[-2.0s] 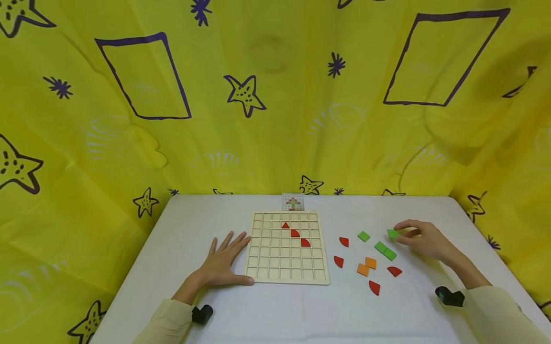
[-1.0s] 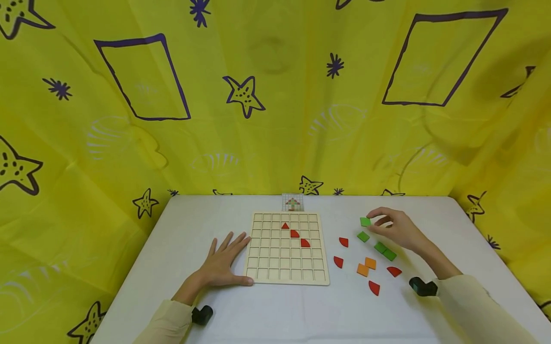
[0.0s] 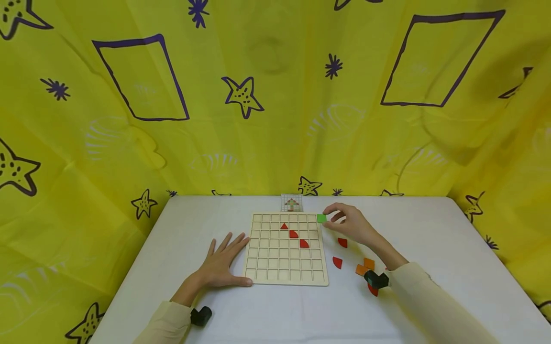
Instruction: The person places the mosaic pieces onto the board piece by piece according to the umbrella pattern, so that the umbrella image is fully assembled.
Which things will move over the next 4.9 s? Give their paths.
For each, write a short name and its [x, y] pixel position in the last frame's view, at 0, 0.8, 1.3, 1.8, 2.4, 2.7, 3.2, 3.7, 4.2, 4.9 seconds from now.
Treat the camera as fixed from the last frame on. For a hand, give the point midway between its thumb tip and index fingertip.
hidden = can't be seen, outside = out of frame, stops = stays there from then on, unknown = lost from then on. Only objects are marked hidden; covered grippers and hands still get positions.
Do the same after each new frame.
green square tile: [321, 219] [293, 222] [285, 228] [284, 231] stops
right hand: [328, 221] [299, 225] [290, 230] [289, 233] [289, 234] [289, 235] [289, 235] [289, 232] [299, 225] [342, 224]

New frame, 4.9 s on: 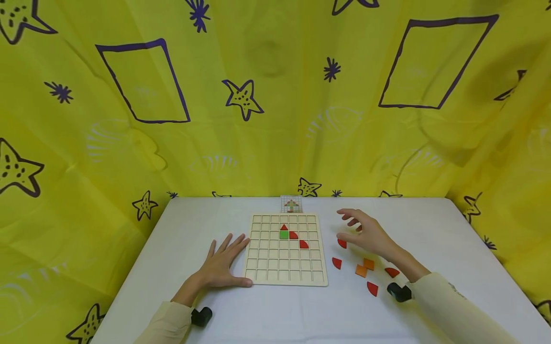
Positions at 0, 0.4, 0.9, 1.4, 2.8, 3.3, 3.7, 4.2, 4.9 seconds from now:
green square tile: [361, 237] [361, 237] [361, 237] [361, 237] [361, 237] [362, 237] [363, 236] [361, 228] [343, 228]
right hand: [342, 225] [366, 225] [373, 226] [370, 233] [369, 241] [369, 242] [370, 239] [369, 231] [351, 230]

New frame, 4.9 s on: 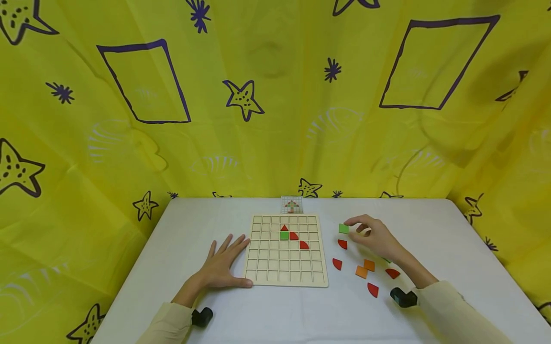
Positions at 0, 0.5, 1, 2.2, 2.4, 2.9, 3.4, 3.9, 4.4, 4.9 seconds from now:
green square tile: [343, 228] [321, 228] [303, 230] [285, 242] stops
right hand: [351, 231] [329, 231] [310, 233] [291, 243] [290, 244] [290, 245] [290, 245] [290, 244] [296, 238] [317, 238]

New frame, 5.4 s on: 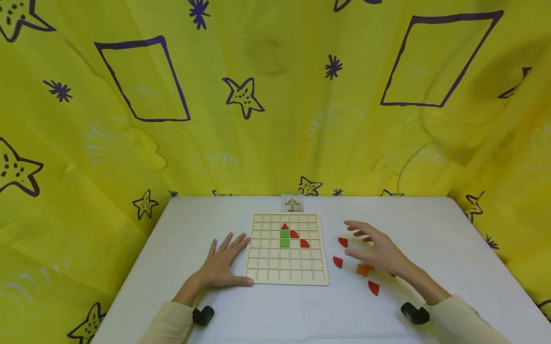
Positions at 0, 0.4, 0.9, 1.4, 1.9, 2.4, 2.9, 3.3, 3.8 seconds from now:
green square tile: [389, 254] [389, 254] [389, 254] [389, 254] [389, 254] [390, 254] [387, 250] [374, 241] [348, 236]
right hand: [349, 238] [378, 241] [390, 246] [392, 256] [394, 258] [395, 258] [394, 252] [381, 243] [355, 238]

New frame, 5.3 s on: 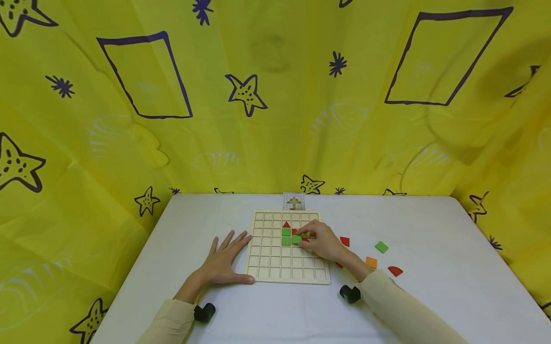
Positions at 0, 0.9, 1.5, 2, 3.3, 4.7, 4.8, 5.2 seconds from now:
green square tile: [381, 247] [381, 247] [381, 247] [381, 247] [381, 247] [376, 243] [374, 240] [361, 233]
right hand: [301, 241] [302, 241] [333, 237] [372, 238] [387, 251] [382, 247] [379, 244] [368, 236]

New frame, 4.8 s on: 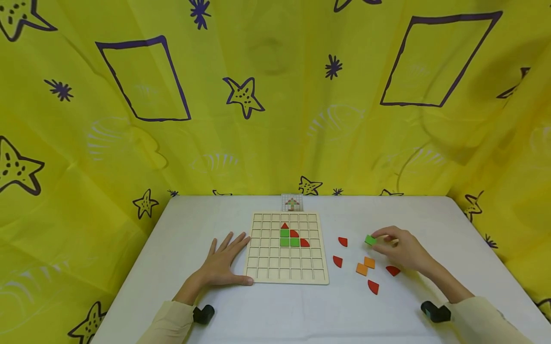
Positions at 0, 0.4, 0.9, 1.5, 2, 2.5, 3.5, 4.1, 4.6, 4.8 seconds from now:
green square tile: [371, 240] [358, 233] [338, 228] [303, 228] [284, 231] [275, 239] stops
right hand: [376, 244] [365, 236] [345, 231] [309, 230] [288, 233] [280, 241] [279, 242] [278, 243] [280, 242] [283, 241]

